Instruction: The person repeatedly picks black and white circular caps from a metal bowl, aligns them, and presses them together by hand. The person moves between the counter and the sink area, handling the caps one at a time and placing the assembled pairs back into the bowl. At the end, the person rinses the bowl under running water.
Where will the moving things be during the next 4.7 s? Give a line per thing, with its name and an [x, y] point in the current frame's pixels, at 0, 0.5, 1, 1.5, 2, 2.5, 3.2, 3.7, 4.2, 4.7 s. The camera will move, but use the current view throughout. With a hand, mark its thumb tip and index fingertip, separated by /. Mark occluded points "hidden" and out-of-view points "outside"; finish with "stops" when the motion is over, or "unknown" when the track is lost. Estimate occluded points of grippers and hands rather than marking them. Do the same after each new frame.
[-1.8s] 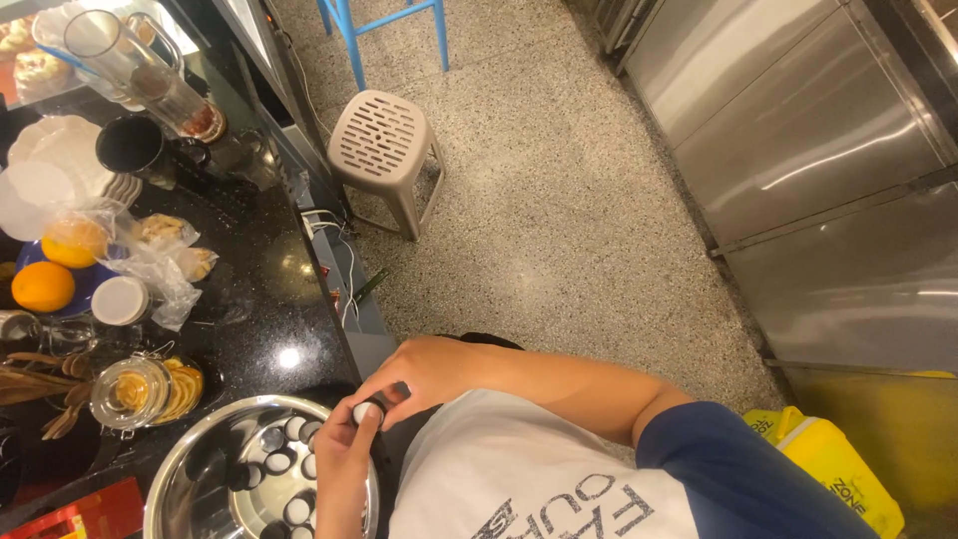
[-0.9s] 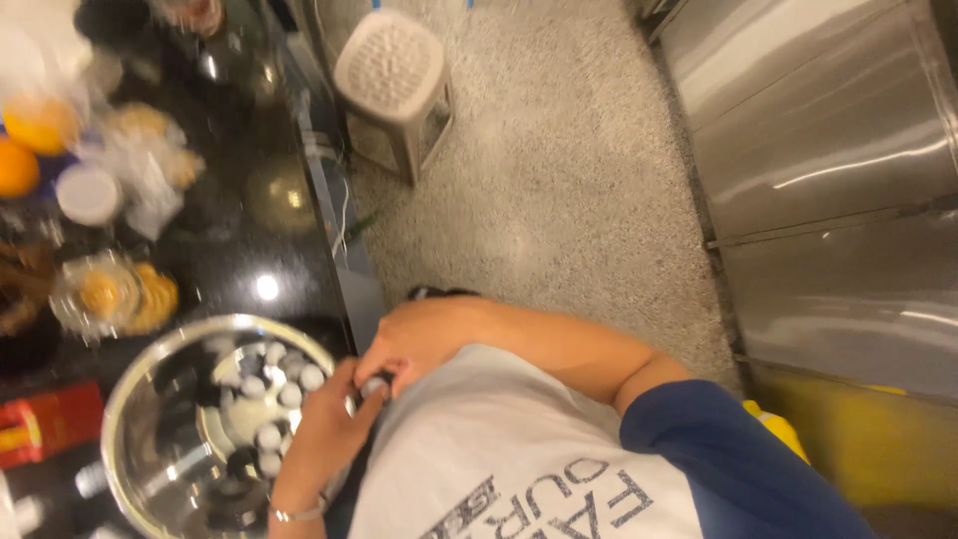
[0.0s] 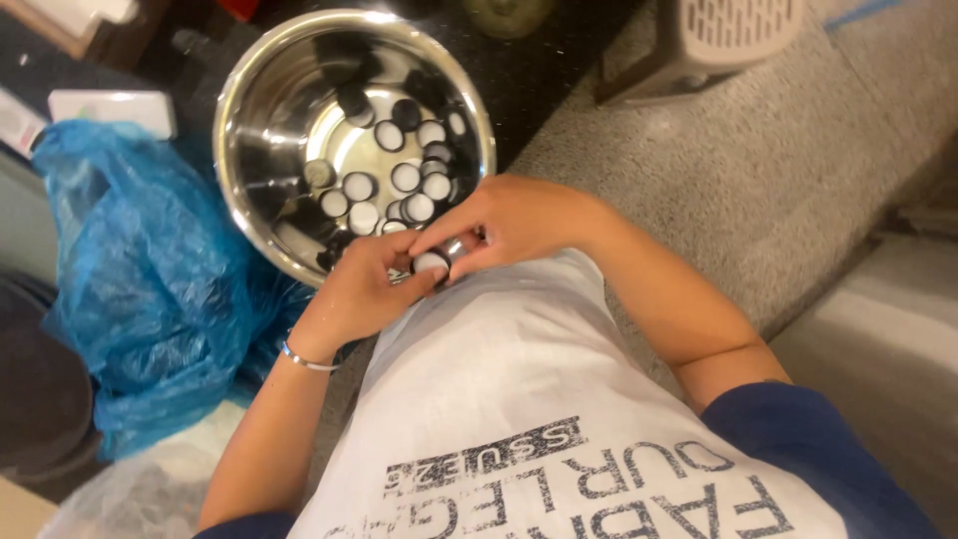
black bottle cap: [431, 266] [322, 134] [255, 198] stops
white round cap liner: hidden [516, 95] [421, 119] [260, 186] [296, 189] [288, 164] [306, 149] [254, 212] [272, 257] [306, 260]
black bottle cap: hidden hidden hidden hidden hidden hidden hidden [90, 310] [243, 250] [304, 253]
blue plastic bag: [150, 277] [150, 277] [150, 277] [129, 298] [143, 296] [157, 288] [137, 295] stops
left hand: [435, 277]/[440, 257] [298, 114]/[307, 121] [7, 246]/[52, 259] [169, 317]/[141, 282] [210, 310]/[198, 281] [228, 299]/[222, 285] [119, 320]/[116, 296] [37, 309]/[112, 311] [215, 256]/[266, 259] [295, 274]/[290, 266]
right hand: [468, 280]/[428, 253] [500, 47]/[479, 91] [428, 117]/[422, 103] [259, 181]/[262, 173] [285, 189]/[290, 163] [279, 165]/[279, 137] [299, 151]/[298, 120] [251, 213]/[248, 194] [275, 262]/[262, 245] [314, 246]/[309, 220]

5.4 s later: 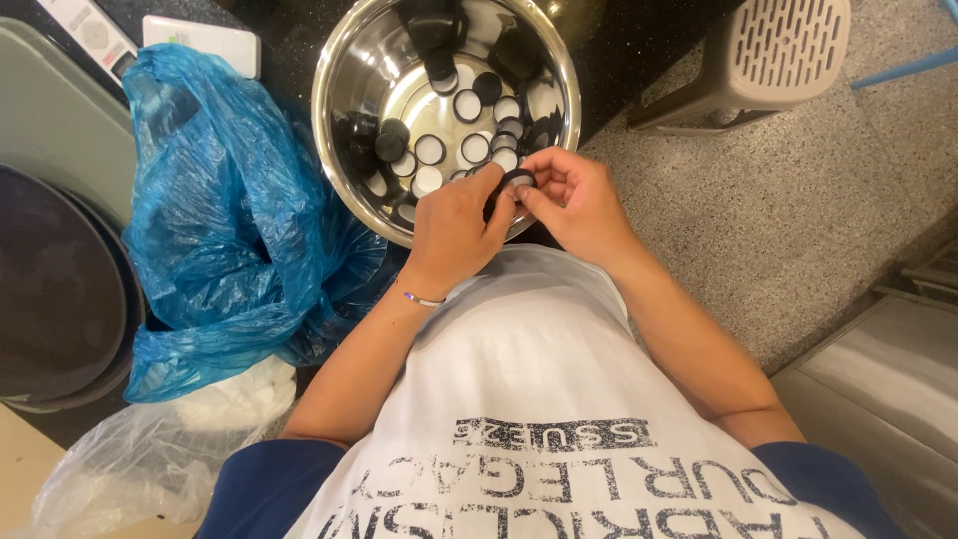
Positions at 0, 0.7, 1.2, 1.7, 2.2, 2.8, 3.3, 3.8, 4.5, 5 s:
white round cap liner: [519, 183] [528, 200] [537, 209] [532, 214] [523, 219] [512, 216] [507, 213] [510, 225] [511, 222] [509, 234]
black bottle cap: [518, 183] [528, 200] [537, 209] [532, 214] [523, 219] [512, 216] [507, 213] [510, 225] [511, 222] [509, 235]
left hand: [509, 189]/[495, 200] [530, 216]/[516, 204] [532, 226]/[543, 170] [522, 228]/[545, 180] [522, 237]/[535, 181] [521, 234]/[525, 180] [516, 228]/[516, 178] [523, 239]/[528, 187] [505, 241]/[521, 192] [503, 257]/[528, 210]
right hand: [519, 190]/[516, 172] [520, 210]/[526, 201] [528, 211]/[514, 201] [525, 215]/[508, 213] [521, 209]/[500, 214] [516, 203]/[486, 207] [519, 206]/[487, 210] [515, 209]/[490, 212] [502, 233]/[490, 216] [521, 239]/[491, 218]

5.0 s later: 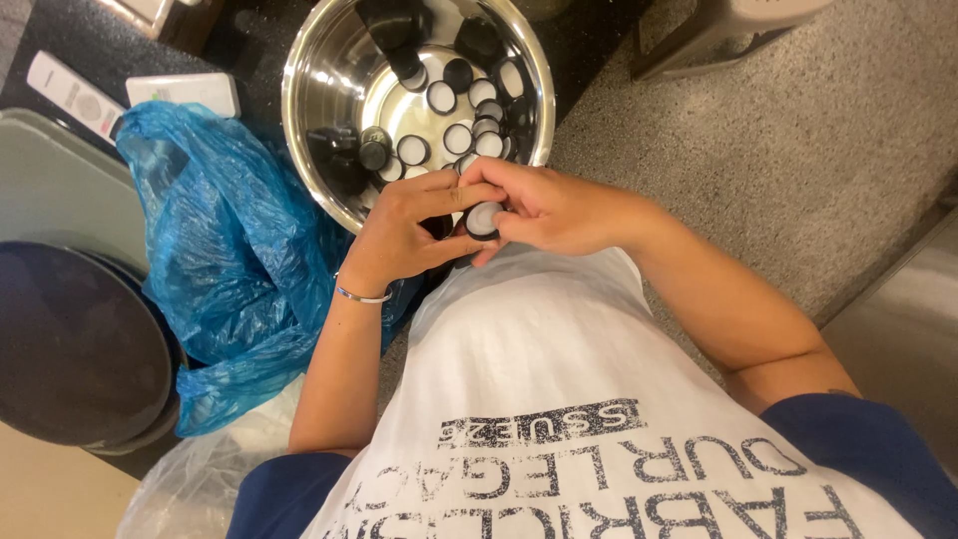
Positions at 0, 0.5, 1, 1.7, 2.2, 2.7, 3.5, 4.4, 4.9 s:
white round cap liner: [484, 219] [400, 57] hidden hidden hidden hidden hidden hidden hidden
black bottle cap: [484, 220] [400, 57] hidden hidden hidden hidden hidden hidden hidden
white round cap liner: hidden [404, 152] [398, 152] [349, 137] [381, 192] [478, 262] hidden outside hidden
black bottle cap: hidden hidden hidden [224, 253] [363, 205] [471, 253] [764, 356] outside outside
blue plastic bag: [239, 262] [239, 262] [240, 240] [232, 244] [232, 244] [232, 244] hidden hidden hidden
left hand: [483, 244]/[498, 191] [247, 220]/[238, 209] [298, 247]/[295, 229] [217, 248]/[225, 241] [363, 194]/[388, 185] [474, 257]/[475, 245] [746, 350]/[747, 339] outside outside
right hand: [496, 222]/[463, 206] [428, 71]/[405, 44] [427, 160]/[405, 134] [369, 143]/[379, 149] [401, 197]/[414, 180] [483, 265]/[489, 248] [794, 381]/[786, 366] outside outside

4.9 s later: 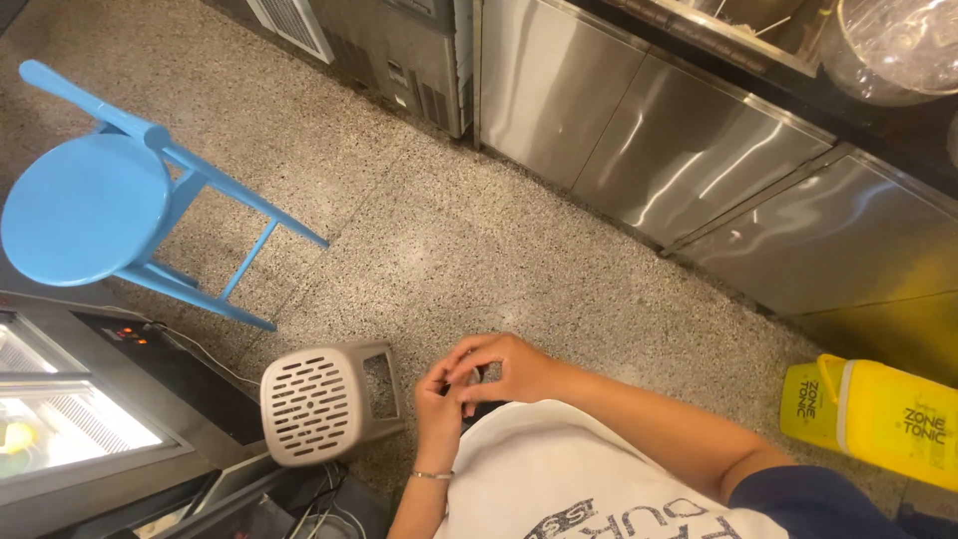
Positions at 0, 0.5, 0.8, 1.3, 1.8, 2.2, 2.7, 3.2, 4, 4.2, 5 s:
white round cap liner: hidden hidden hidden hidden [567, 118] [536, 53] [483, 14] [487, 7] [512, 6] [524, 24] [475, 126]
black bottle cap: [454, 385] [436, 378] [455, 344] [535, 189] [570, 119] [537, 55] [482, 15] [487, 8] [513, 6] [525, 24] [475, 126]
left hand: [464, 368]/[469, 361] [429, 373]/[438, 363] [447, 345]/[454, 332] [532, 198]/[540, 200] [570, 128]/[577, 134] [543, 59]/[550, 66] [490, 26]/[496, 35] [495, 19]/[499, 26] [504, 21]/[512, 28] [516, 44]/[523, 50] [494, 233]/[484, 194]
right hand: [465, 397]/[450, 379] [445, 393]/[413, 367] [465, 355]/[436, 334] [552, 193]/[530, 166] [582, 118]/[565, 90] [544, 60]/[534, 35] [488, 13]/outside [492, 4]/outside outside [542, 11]/outside [487, 127]/[457, 129]

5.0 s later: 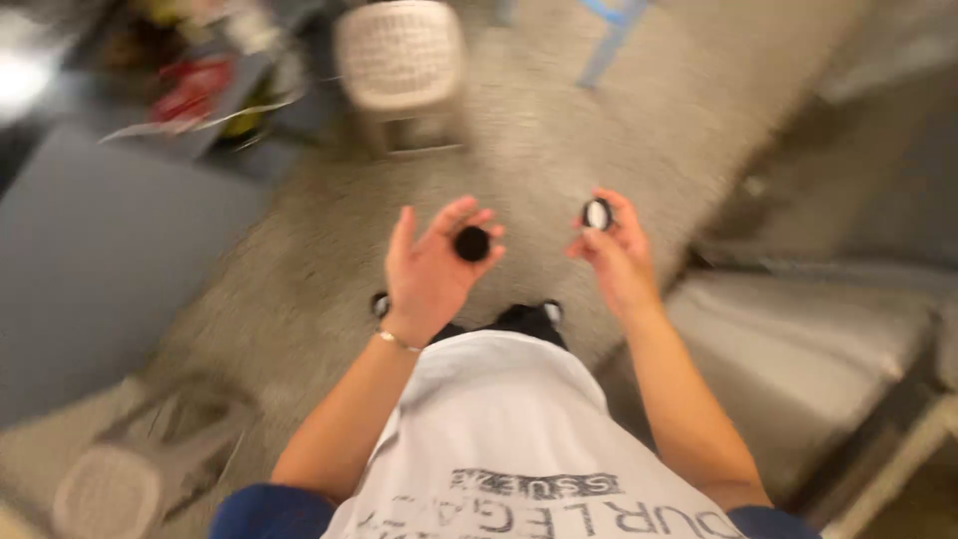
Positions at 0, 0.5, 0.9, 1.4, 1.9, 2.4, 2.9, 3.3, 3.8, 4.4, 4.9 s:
white round cap liner: [597, 214] [198, 195] hidden hidden hidden hidden hidden hidden hidden hidden hidden
black bottle cap: [597, 214] [198, 195] outside outside hidden hidden hidden hidden hidden hidden hidden
black bottle cap: [472, 244] [90, 294] outside hidden hidden hidden outside outside outside outside outside
left hand: [410, 207]/[473, 202] [31, 284]/[80, 269] outside outside outside outside outside outside outside outside outside/[15, 93]
right hand: [591, 229]/[599, 189] [197, 208]/[185, 185] outside/[3, 107] outside outside outside outside outside outside outside outside

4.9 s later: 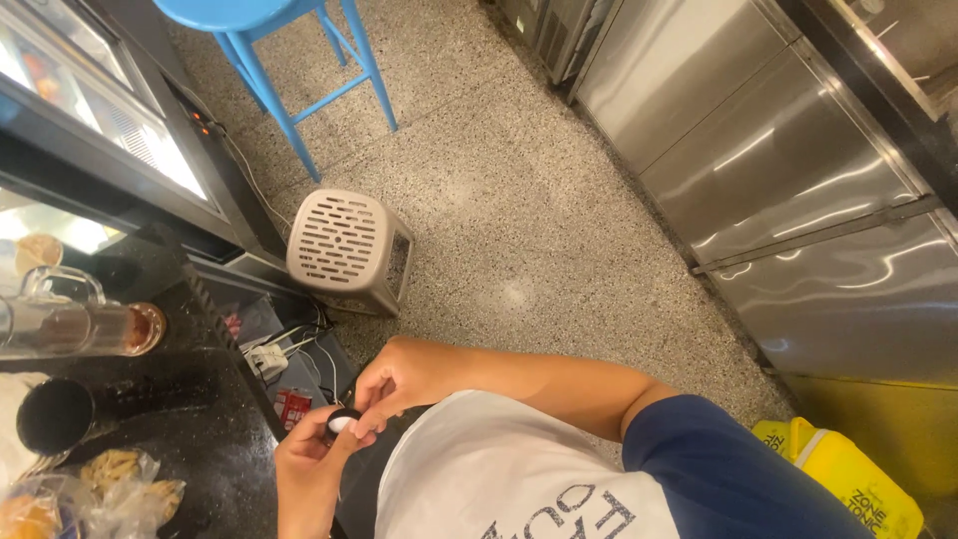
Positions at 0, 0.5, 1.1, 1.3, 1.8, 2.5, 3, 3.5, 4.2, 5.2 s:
black bottle cap: [343, 422] [350, 391] [335, 398] [335, 385] [297, 433] hidden hidden hidden hidden hidden
white round cap liner: [341, 425] [349, 395] [333, 402] [324, 412] [299, 439] hidden hidden hidden hidden hidden
left hand: [354, 423]/[354, 409] [362, 391]/[357, 379] [350, 398]/[337, 384] [338, 390]/[331, 375] [302, 441]/[279, 425] outside outside outside outside outside
right hand: [366, 431]/[366, 424] [366, 392]/[374, 388] [342, 399]/[361, 394] [337, 383]/[351, 381] [297, 435]/[282, 429] outside outside outside outside outside

